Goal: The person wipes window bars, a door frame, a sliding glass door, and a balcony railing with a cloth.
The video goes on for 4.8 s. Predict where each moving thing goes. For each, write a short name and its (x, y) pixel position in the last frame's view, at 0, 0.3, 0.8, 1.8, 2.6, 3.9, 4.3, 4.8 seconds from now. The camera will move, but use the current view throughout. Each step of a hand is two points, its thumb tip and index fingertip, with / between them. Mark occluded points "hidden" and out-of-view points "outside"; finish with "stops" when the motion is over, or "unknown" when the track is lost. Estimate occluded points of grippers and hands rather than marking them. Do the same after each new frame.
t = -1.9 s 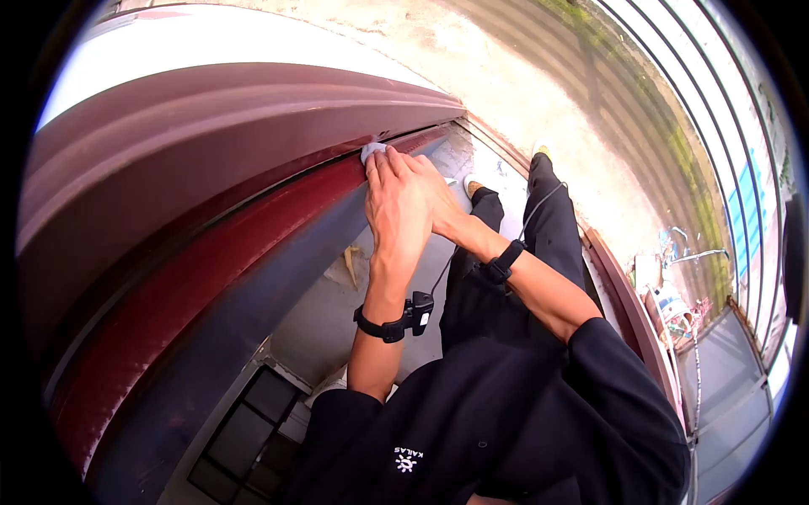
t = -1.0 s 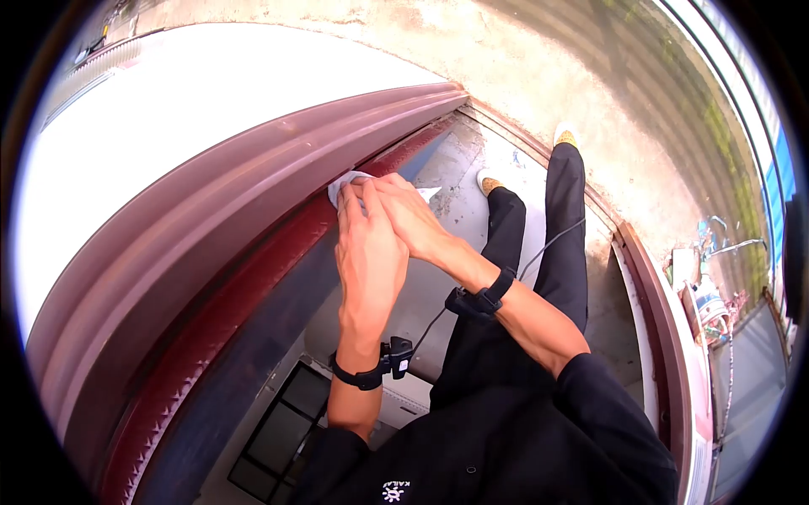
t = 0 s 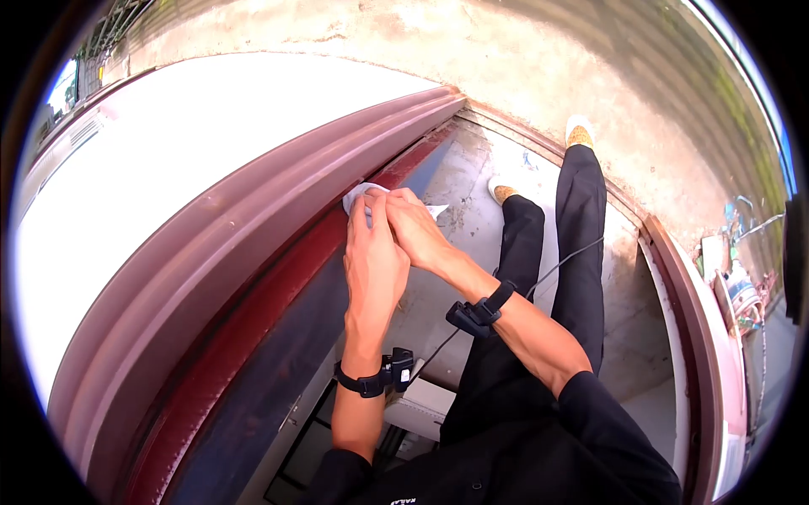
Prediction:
gray cleaning cloth: (362, 197) (387, 172) (400, 163) (429, 138) (430, 138) (348, 465) (289, 485) outside
left hand: (391, 231)/(384, 193) (416, 200)/(409, 169) (425, 185)/(418, 160) (445, 156)/(441, 135) (446, 154)/(442, 137) (328, 469)/(317, 447) (327, 503)/(260, 470) outside
right hand: (380, 229)/(369, 203) (397, 201)/(392, 174) (409, 193)/(406, 173) (436, 161)/(436, 151) (440, 159)/(436, 148) (376, 488)/(360, 450) (293, 503)/(269, 468) outside

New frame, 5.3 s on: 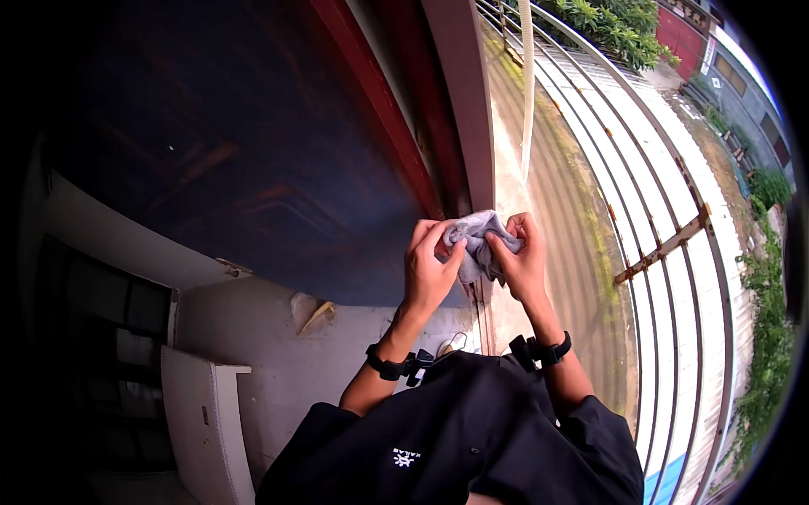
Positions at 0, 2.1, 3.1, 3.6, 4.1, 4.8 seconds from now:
gray cleaning cloth: (480, 241) hidden (467, 168) (471, 220) (474, 223) (484, 246)

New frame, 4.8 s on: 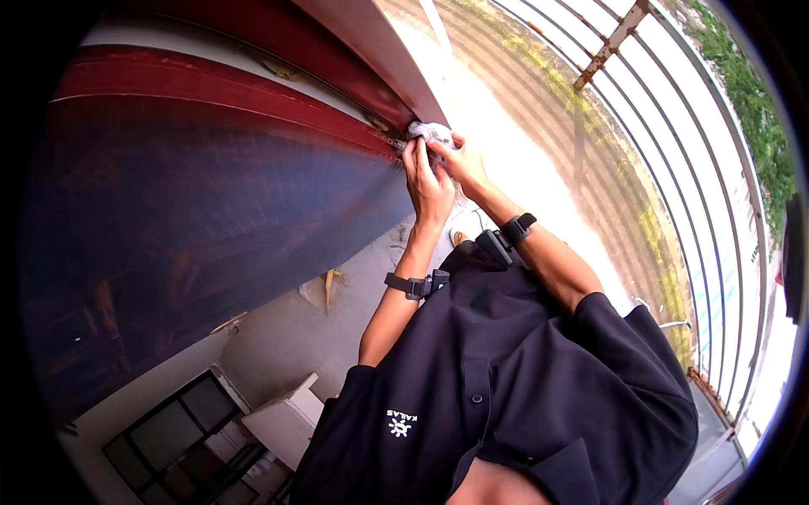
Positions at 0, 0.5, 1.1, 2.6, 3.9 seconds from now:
gray cleaning cloth: (432, 135) (386, 98) (323, 61) (420, 164) (445, 406)
left hand: (441, 163)/(424, 135) (415, 139)/(382, 107) (386, 106)/(317, 76) (432, 187)/(416, 169) (436, 396)/(441, 395)
right hand: (431, 140)/(437, 142) (398, 109)/(412, 106) (344, 77)/(378, 77) (430, 172)/(442, 163) (393, 231)/(398, 229)

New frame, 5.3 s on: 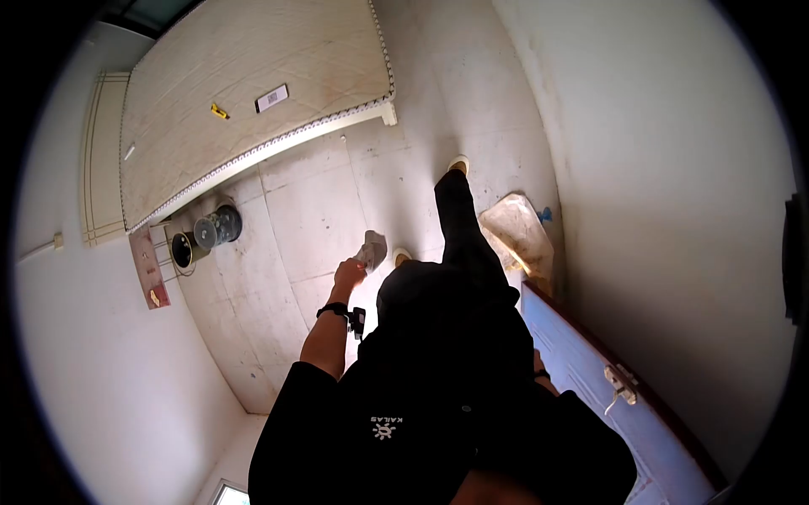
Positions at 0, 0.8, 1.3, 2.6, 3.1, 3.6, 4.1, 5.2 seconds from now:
gray cleaning cloth: (372, 251) (410, 33) outside hidden hidden hidden hidden hidden
left hand: (368, 271)/(367, 267) (405, 31)/(398, 33) outside unknown
right hand: (526, 346)/(525, 353) outside (570, 48)/(570, 53) unknown

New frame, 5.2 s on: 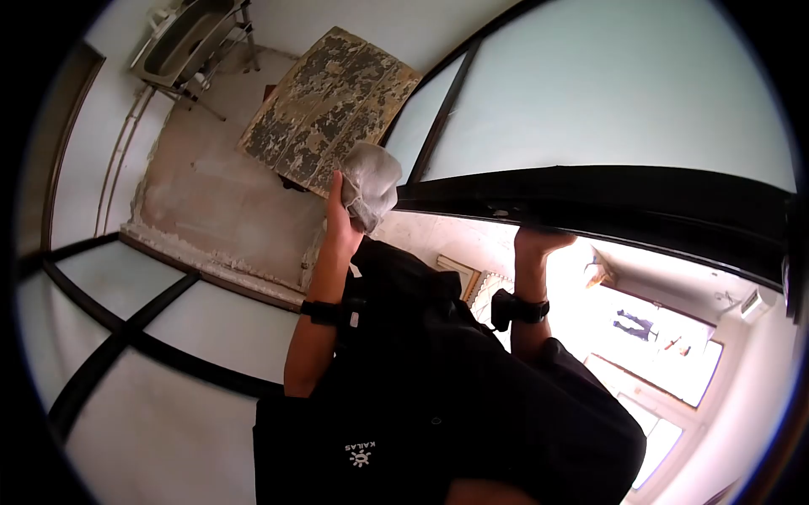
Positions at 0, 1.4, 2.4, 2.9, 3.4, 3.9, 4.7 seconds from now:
gray cleaning cloth: (370, 184) (608, 125) (675, 35) (630, 25) (621, 78) (579, 59) (554, 74)
left hand: (339, 169)/(369, 161) (614, 174)/(631, 138) (689, 72)/(702, 60) (641, 34)/(644, 19) (631, 99)/(630, 66) (593, 66)/(588, 44) (563, 76)/(563, 65)

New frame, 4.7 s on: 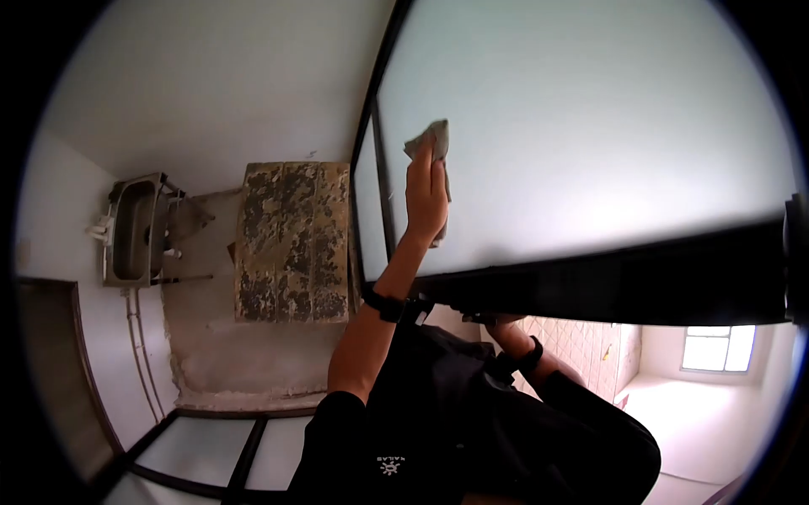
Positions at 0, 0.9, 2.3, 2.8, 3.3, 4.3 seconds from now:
gray cleaning cloth: (431, 158) (368, 350) (475, 243) (555, 146) (575, 161) (645, 193)
left hand: (439, 159)/(435, 137) (372, 345)/(374, 340) (477, 245)/(475, 246) (557, 147)/(554, 146) (576, 159)/(573, 162) (647, 192)/(645, 194)

